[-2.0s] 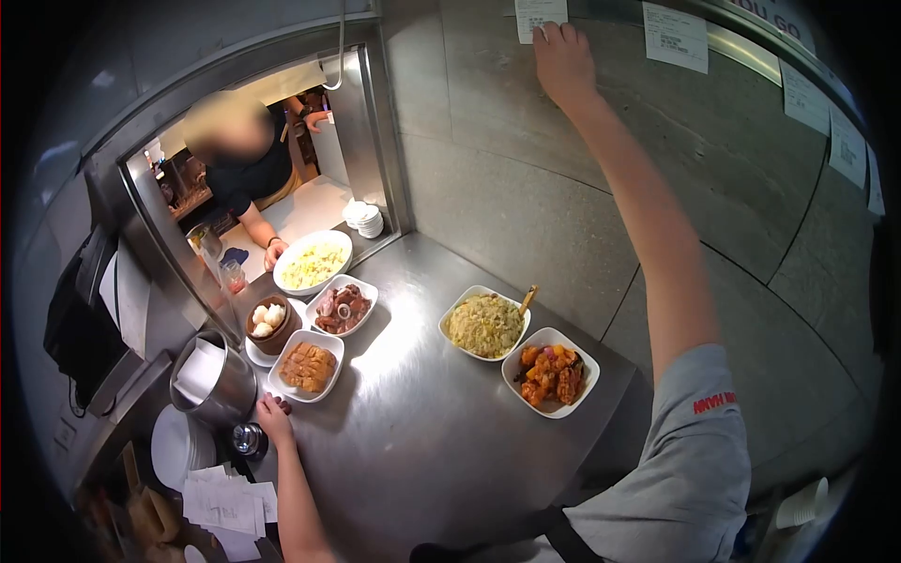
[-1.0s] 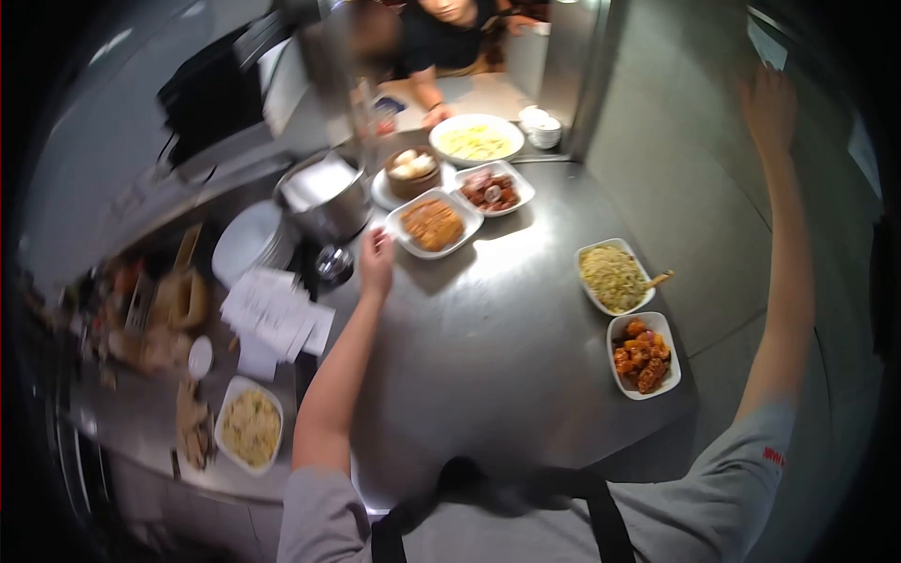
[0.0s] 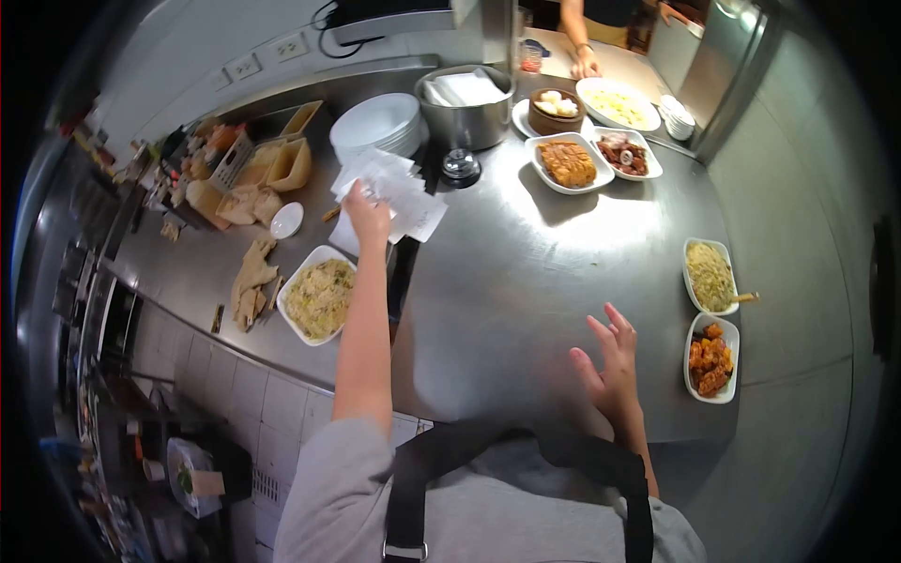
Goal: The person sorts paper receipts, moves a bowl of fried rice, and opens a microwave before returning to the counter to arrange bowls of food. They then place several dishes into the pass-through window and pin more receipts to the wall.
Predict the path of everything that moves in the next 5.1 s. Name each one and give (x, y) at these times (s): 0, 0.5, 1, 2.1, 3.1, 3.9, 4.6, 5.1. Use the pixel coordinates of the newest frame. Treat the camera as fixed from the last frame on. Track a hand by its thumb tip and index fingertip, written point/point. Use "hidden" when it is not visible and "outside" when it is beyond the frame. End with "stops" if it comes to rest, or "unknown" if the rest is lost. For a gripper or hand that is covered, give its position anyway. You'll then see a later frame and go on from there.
bowl of fried rice: (317, 296) (317, 296) (317, 296) (317, 296) (317, 296) (317, 296) (329, 294) (482, 270)
left hand: (381, 198)/(355, 175) (518, 196)/(513, 176) (515, 194)/(506, 178) (517, 199)/(507, 182) (308, 325)/(310, 316) (314, 339)/(320, 333) (320, 331)/(325, 323) (441, 300)/(451, 291)
right hand: (578, 348)/(592, 317) (783, 364)/(801, 346) unknown

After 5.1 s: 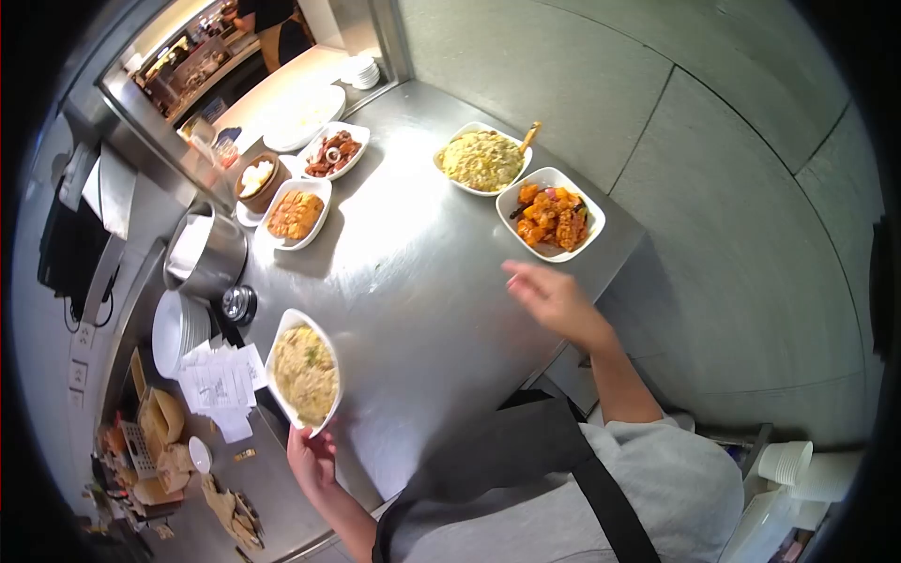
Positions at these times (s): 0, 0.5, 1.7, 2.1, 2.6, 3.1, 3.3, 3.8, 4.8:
bowl of fried rice with spoon: (481, 159) (481, 159) (481, 159) (481, 159) (431, 113) stops
bowl of orange glazed chicken: (550, 215) (549, 213) (490, 150) stops
bowl of fried rice: (304, 372) (257, 490) (247, 482) stops
left hand: (303, 420)/(305, 406) (281, 516)/(280, 503) (358, 262)/(342, 251) (402, 228)/(389, 212) (427, 128)/(404, 132) stops
right hand: (515, 289)/(510, 262) (582, 237)/(576, 229) (515, 163)/(534, 152) stops

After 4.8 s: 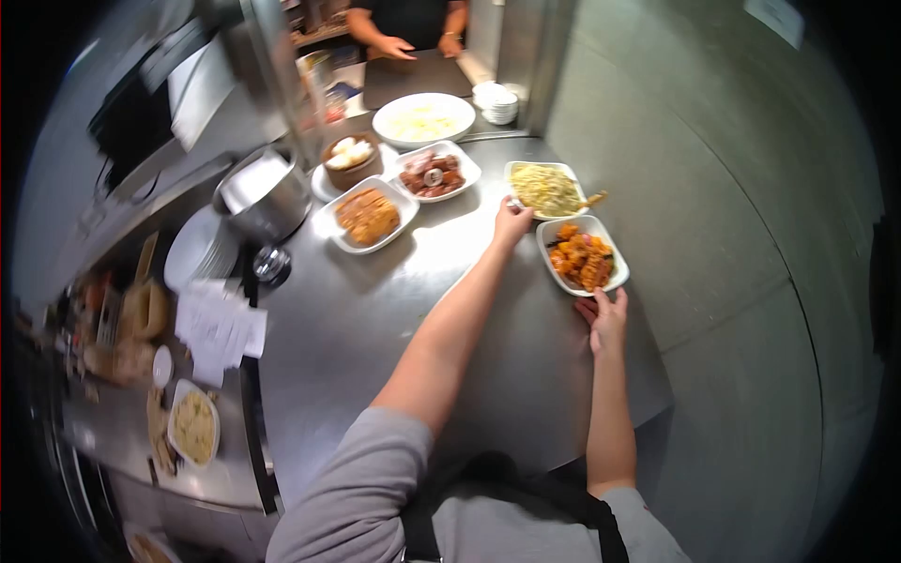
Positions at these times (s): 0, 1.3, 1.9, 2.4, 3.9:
bowl of fried rice with spoon: (545, 189) (503, 203) stops
bowl of orange glazed chicken: (581, 256) (544, 276) stops
left hand: (531, 204)/(509, 191) (175, 332)/(173, 318) (166, 340)/(170, 327) (182, 326)/(181, 325) (193, 330)/(181, 321)
right hand: (598, 285)/(614, 281) (228, 367)/(218, 349) (202, 332)/(199, 326) (192, 321)/(193, 315) (202, 327)/(205, 323)

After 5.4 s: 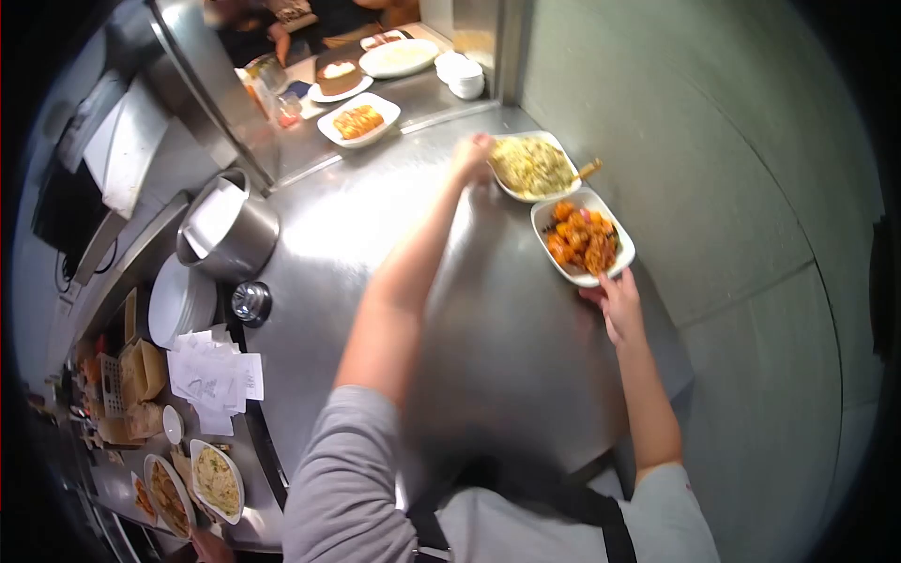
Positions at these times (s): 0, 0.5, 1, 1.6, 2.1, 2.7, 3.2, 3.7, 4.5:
bowl of fried rice with spoon: (534, 165) (416, 181) (380, 194) stops
bowl of orange glazed chicken: (581, 236) (521, 196) (476, 174) stops
paper receipt: hidden hidden hidden hidden outside outside (302, 533) (315, 485) (282, 486)
left hand: (488, 134)/(488, 137) (372, 180)/(364, 185) unknown
right hand: (604, 269)/(605, 253) (561, 210)/(559, 204) (577, 230)/(582, 215) (526, 478)/(542, 440) outside unknown

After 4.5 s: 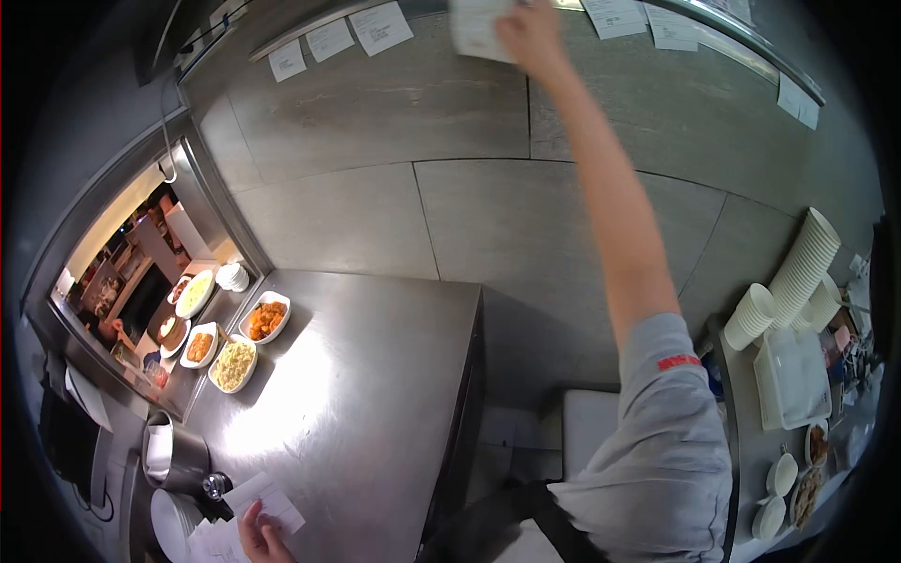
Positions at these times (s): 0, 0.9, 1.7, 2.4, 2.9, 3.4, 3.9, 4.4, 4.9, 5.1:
paper receipt: (673, 28) (673, 28) (513, 14) stops
paper receipt: (483, 28) (511, 27) (487, 58) (575, 20) (565, 20) hidden hidden hidden hidden hidden
paper receipt: (265, 507) (274, 496) (284, 476) (288, 462) (285, 476) (269, 481) hidden hidden (327, 445) (359, 442)
paper receipt: hidden hidden hidden hidden hidden hidden hidden hidden (354, 349) (392, 380)
left hand: (264, 523)/(255, 503) (271, 511)/(264, 490) (280, 490)/(281, 474) (285, 476)/(284, 461) (280, 490)/(280, 474) (269, 494)/(267, 476) unknown
right hand: (511, 20)/outside (542, 19)/outside (497, 37)/(494, 19) (599, 8)/outside (583, 21)/(598, 7) (567, 19)/(581, 3) (553, 75)/(579, 40) (572, 192)/(572, 157) (396, 406)/(380, 385) (419, 399)/(408, 396)

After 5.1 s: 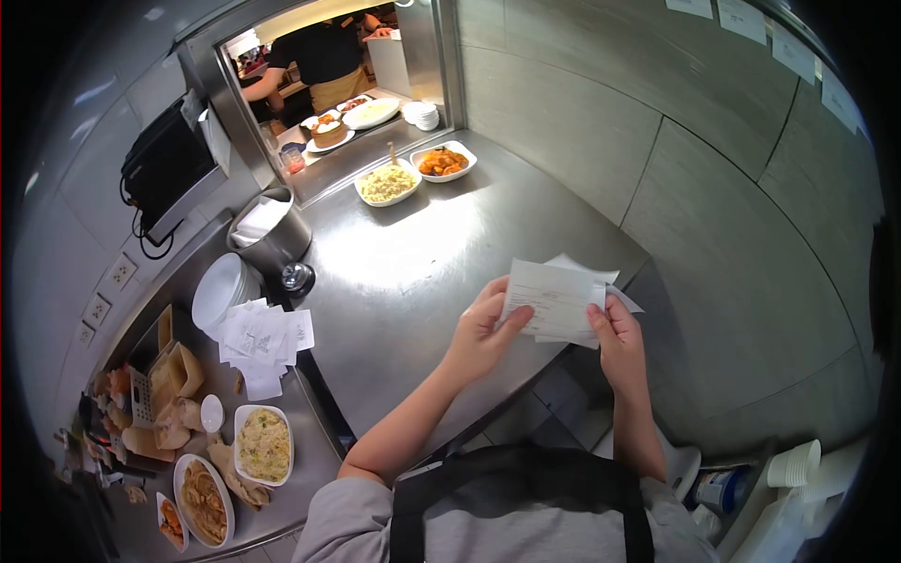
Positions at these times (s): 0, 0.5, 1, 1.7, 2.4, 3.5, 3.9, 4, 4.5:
paper receipt: (555, 300) (543, 317) (558, 337) (846, 176) hidden hidden hidden hidden hidden
paper receipt: (584, 272) (538, 373) (533, 322) (520, 240) (622, 343) (565, 299) (544, 312) (538, 321) (541, 388)
paper receipt: (625, 300) hidden hidden hidden (641, 302) (648, 338) (635, 332) (629, 333) (604, 334)
left hand: (525, 305)/(532, 293) (519, 316)/(538, 312) (532, 322)/(554, 323) (517, 257)/(526, 225) (599, 343)/(610, 336) (548, 296)/(559, 294) (531, 306)/(536, 296) (526, 313)/(528, 295) (544, 350)/(547, 373)
right hand: (594, 304)/(583, 296) (557, 337)/(551, 328) (574, 345)/(568, 338) (852, 208)/(843, 199) (806, 268)/(816, 260) (659, 342)/(654, 332) (648, 338)/(642, 329) (644, 339)/(638, 330) (618, 338)/(612, 330)

